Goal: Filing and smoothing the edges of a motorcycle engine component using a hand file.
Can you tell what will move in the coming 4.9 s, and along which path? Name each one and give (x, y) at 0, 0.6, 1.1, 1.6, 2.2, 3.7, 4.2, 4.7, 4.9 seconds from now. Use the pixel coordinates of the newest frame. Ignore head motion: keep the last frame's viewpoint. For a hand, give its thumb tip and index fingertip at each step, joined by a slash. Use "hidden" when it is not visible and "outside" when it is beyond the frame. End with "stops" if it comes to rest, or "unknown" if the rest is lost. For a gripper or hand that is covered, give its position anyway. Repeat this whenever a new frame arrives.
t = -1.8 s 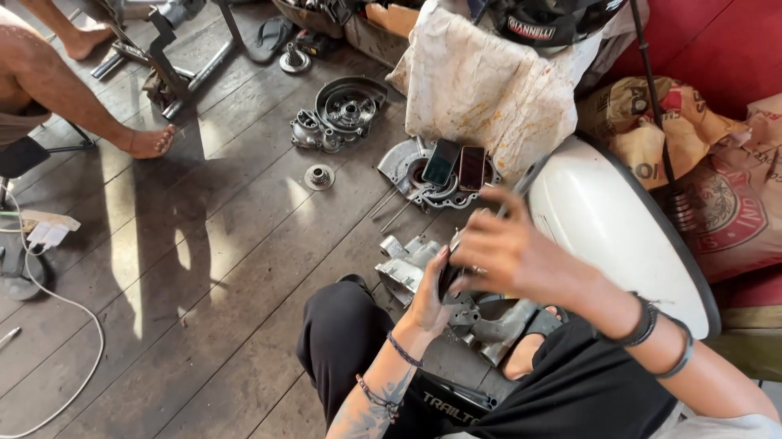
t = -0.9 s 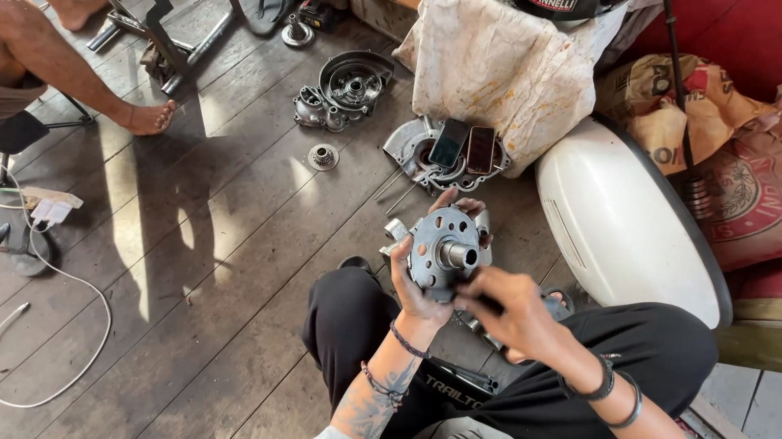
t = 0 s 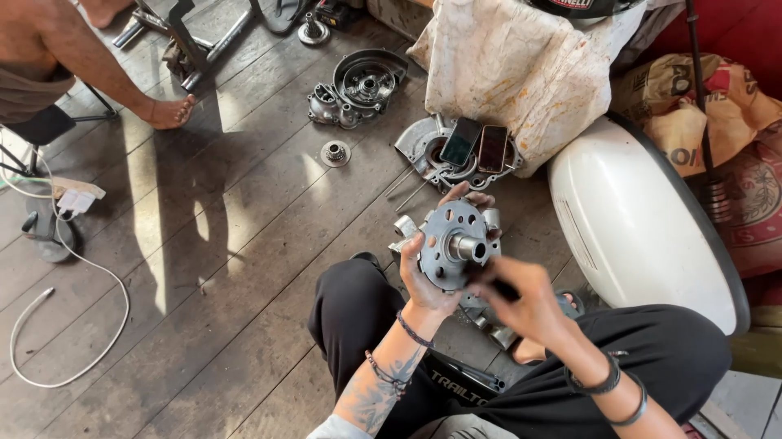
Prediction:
round perforated metal plate with hollow shaft: (453, 245) (447, 246) (451, 246) (446, 243) (446, 247) (426, 255) (430, 257) (440, 253) (432, 250)
dark flat hand file: (502, 288) (491, 291) (505, 276) (498, 276) (493, 285) (478, 317) (474, 320) (498, 297) (519, 279)
left hand: (415, 233)/(464, 183) (408, 228)/(455, 185) (423, 229)/(461, 186) (419, 226)/(461, 183) (426, 252)/(449, 192) (403, 270)/(428, 210) (391, 261)/(429, 215) (411, 258)/(450, 191) (404, 251)/(444, 187)
right hand: (470, 290)/(475, 285) (458, 292)/(466, 287) (475, 276)/(483, 272) (466, 280)/(471, 276) (462, 280)/(469, 278) (445, 307)/(450, 312) (441, 309)/(445, 313) (469, 290)/(475, 289) (491, 273)/(495, 273)

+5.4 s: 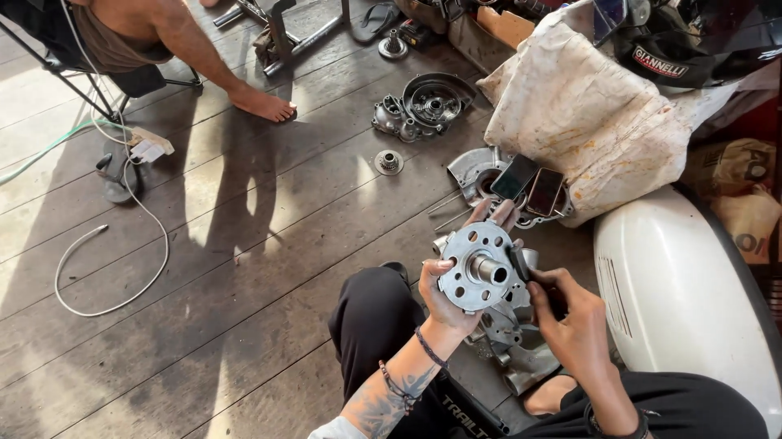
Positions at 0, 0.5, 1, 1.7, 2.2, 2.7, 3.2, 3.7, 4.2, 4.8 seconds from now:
round perforated metal plate with hollow shaft: (477, 266) (484, 267) (493, 273) (514, 273) (534, 283) (533, 288) (536, 284) (538, 285) (543, 280) (538, 286)
dark flat hand file: (544, 288) (563, 272) (571, 273) (578, 264) (593, 258) (599, 262) (586, 265) (589, 270) (591, 267) (610, 255)
left hand: (452, 261)/(489, 199) (454, 268)/(494, 202) (464, 274)/(506, 207) (492, 280)/(526, 212) (519, 258)/(559, 234) (526, 264)/(562, 242) (533, 270)/(560, 244) (536, 274)/(567, 248) (541, 277)/(576, 243) (531, 275)/(566, 240)
right hand: (532, 288)/(531, 283) (532, 258)/(533, 255) (539, 262)/(544, 259) (542, 255)/(548, 249) (555, 269)/(561, 254) (548, 276)/(559, 266) (535, 285)/(544, 275) (536, 292)/(548, 278) (544, 283)/(554, 278) (565, 264)/(581, 261)

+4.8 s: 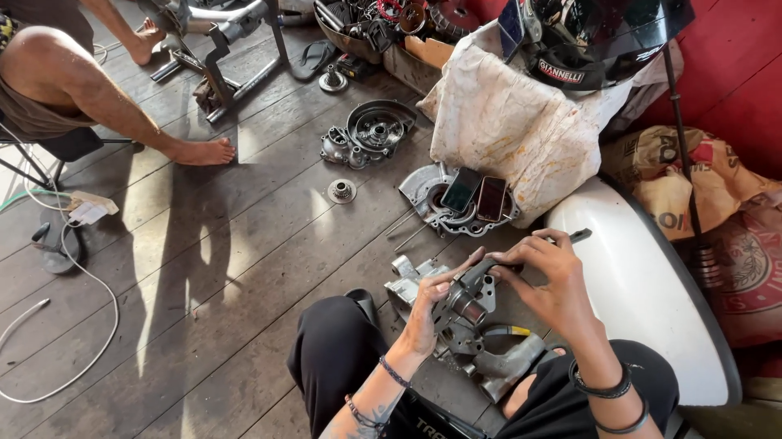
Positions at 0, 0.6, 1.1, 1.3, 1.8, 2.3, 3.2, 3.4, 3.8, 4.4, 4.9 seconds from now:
dark flat hand file: (528, 256) (517, 264) (516, 263) (507, 267) (514, 261) (516, 256) (520, 261) (523, 257) (510, 266) (526, 265) (523, 268)
left hand: (452, 287)/(482, 249) (452, 287)/(485, 252) (450, 286)/(481, 251) (446, 283)/(479, 240) (452, 279)/(484, 249) (449, 281)/(479, 251) (441, 277)/(477, 249) (442, 271)/(481, 248) (435, 267)/(487, 246) (437, 267)/(484, 247) (459, 274)/(493, 253)
right hand: (492, 271)/(503, 266) (482, 280)/(490, 275) (487, 278)/(496, 272) (474, 285)/(480, 277) (488, 278)/(493, 263) (488, 273)/(497, 264) (485, 275)/(495, 268) (485, 273)/(495, 266) (469, 285)/(478, 282) (490, 279)/(500, 274) (476, 301)/(490, 297)

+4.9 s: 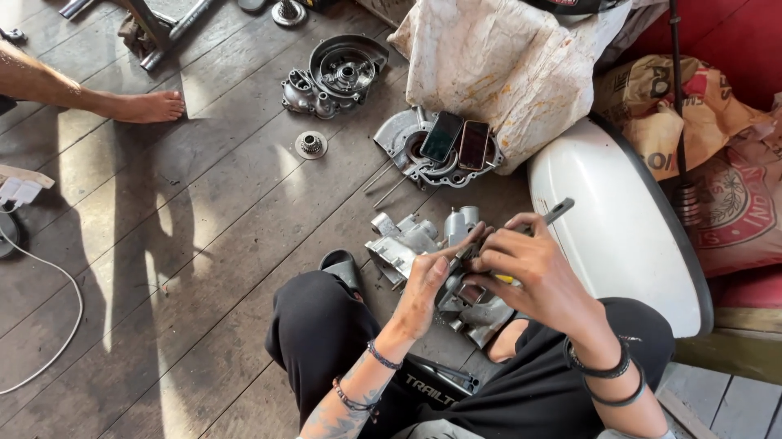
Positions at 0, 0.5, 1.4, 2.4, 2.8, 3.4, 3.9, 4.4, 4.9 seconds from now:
round perforated metal plate with hollow shaft: (457, 273) (434, 267) (430, 267) (396, 250) (394, 256) (414, 253) (415, 254) (417, 253) (422, 236)
dark flat hand file: (516, 239) (496, 274) (493, 275) (465, 291) (458, 293) (470, 291) (465, 297) (462, 294) (479, 277)
left hand: (446, 257)/(483, 224) (426, 274)/(450, 220) (421, 281)/(442, 208) (380, 273)/(373, 194) (385, 288)/(370, 207) (376, 247)/(410, 200) (377, 244)/(411, 202) (380, 242)/(414, 200) (390, 218)/(408, 202)
right hand: (465, 277)/(480, 272) (470, 270)/(479, 275) (467, 265)/(475, 274) (447, 285)/(457, 290) (433, 297)/(444, 300) (445, 288)/(451, 288) (436, 295)/(444, 294) (434, 294)/(441, 291) (438, 287)/(441, 255)

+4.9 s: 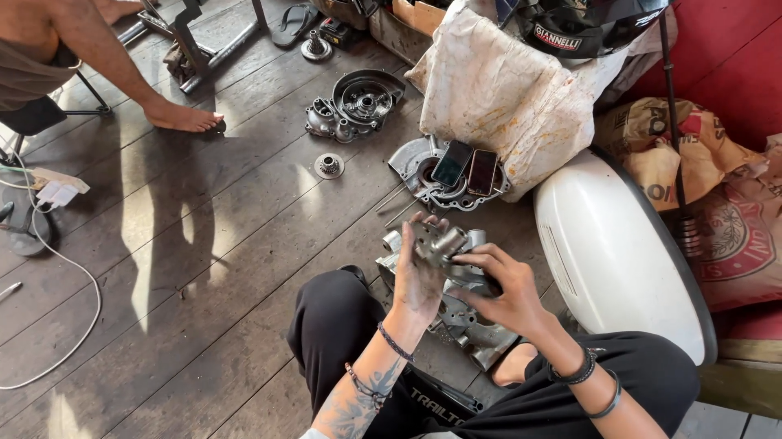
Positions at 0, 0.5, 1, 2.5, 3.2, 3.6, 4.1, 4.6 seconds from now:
round perforated metal plate with hollow shaft: (434, 244) (498, 246) (455, 244) (450, 252) stops
dark flat hand file: (486, 280) (554, 245) (528, 248) (506, 250) (492, 262) (508, 244) (505, 247) (491, 254)
left hand: (406, 225)/(422, 213) (487, 257)/(478, 231) (409, 237)/(432, 220) (411, 250)/(425, 218) (416, 251)/(450, 230) (422, 255)/(466, 232) (420, 254)/(465, 235) (431, 258)/(462, 239)
right hand: (448, 290)/(452, 258) (530, 223)/(532, 240) (520, 243)/(517, 224) (488, 239)/(491, 240) (470, 253)/(475, 255) (492, 231)/(494, 233) (485, 235)/(493, 235) (471, 241)/(474, 244)

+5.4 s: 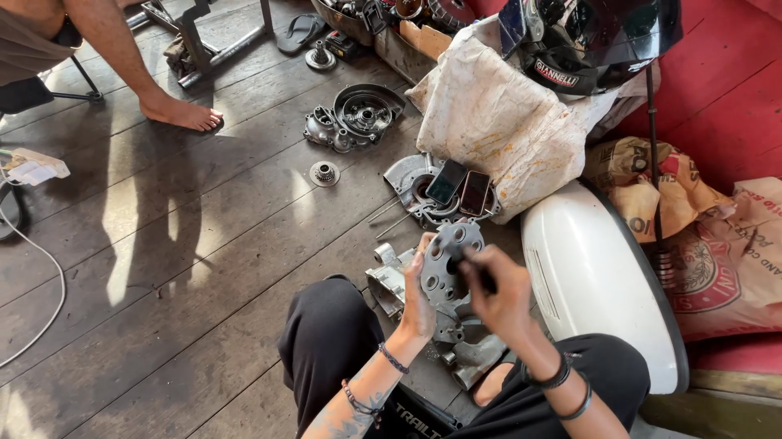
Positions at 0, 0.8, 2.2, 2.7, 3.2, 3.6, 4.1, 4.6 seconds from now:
round perforated metal plate with hollow shaft: (451, 263) (462, 266) (433, 283) (450, 300) (454, 296) (427, 295) (438, 292) (439, 282)
dark flat hand file: (481, 276) (472, 307) (465, 306) (486, 298) (482, 308) (455, 333) (471, 322) (470, 319)
left hand: (418, 250)/(450, 237) (424, 249)/(475, 218) (428, 235)/(418, 269) (452, 250)/(441, 284) (450, 247)/(450, 280) (415, 251)/(438, 253) (426, 250)/(451, 247) (419, 240)/(445, 240)
right hand: (459, 263)/(464, 261) (455, 301)/(457, 301) (446, 297)/(450, 292) (469, 288)/(472, 282) (463, 292)/(468, 297) (440, 327)/(438, 316) (450, 311)/(452, 311) (448, 310)/(449, 308)

